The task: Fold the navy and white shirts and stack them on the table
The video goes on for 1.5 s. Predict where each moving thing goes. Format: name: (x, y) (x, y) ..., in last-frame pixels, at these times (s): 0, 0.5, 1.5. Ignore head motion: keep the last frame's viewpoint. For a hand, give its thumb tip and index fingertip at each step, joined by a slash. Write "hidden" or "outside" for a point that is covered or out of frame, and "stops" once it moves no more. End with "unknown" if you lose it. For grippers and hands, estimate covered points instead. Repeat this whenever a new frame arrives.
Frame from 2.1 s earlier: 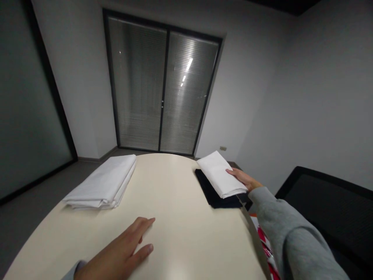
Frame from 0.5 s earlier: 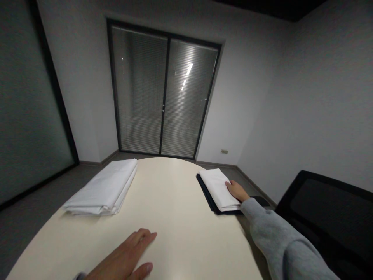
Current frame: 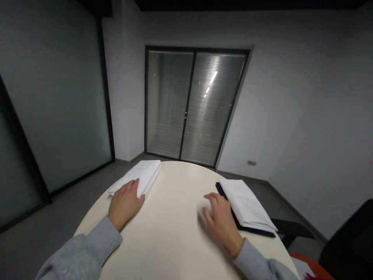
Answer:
large white shirt: (138, 179) (140, 170) (180, 211)
left hand: (141, 193)/(139, 180) (134, 153)/(132, 156) (180, 171)/(183, 165)
right hand: (208, 209)/(205, 198) (195, 219)/(194, 207) (206, 219)/(207, 207)

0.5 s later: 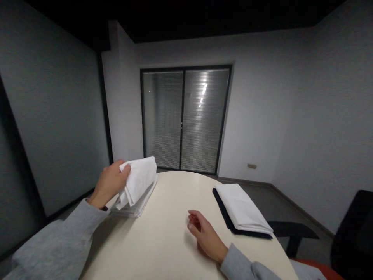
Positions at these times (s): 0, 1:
large white shirt: (134, 180) (174, 218)
left hand: (128, 165)/(127, 168) (172, 179)/(175, 173)
right hand: (188, 225)/(188, 214) (200, 225)/(202, 213)

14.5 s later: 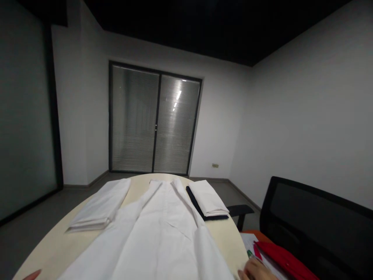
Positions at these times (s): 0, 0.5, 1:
large white shirt: (159, 237) (158, 243) (157, 250)

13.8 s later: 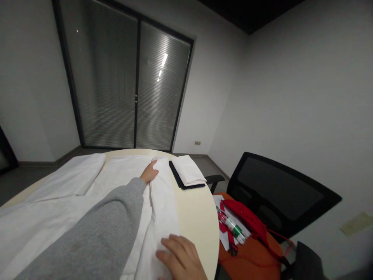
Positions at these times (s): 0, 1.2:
left hand: (157, 173)/(157, 161) (164, 169)/(162, 159)
right hand: outside/(154, 258) outside/(133, 272)

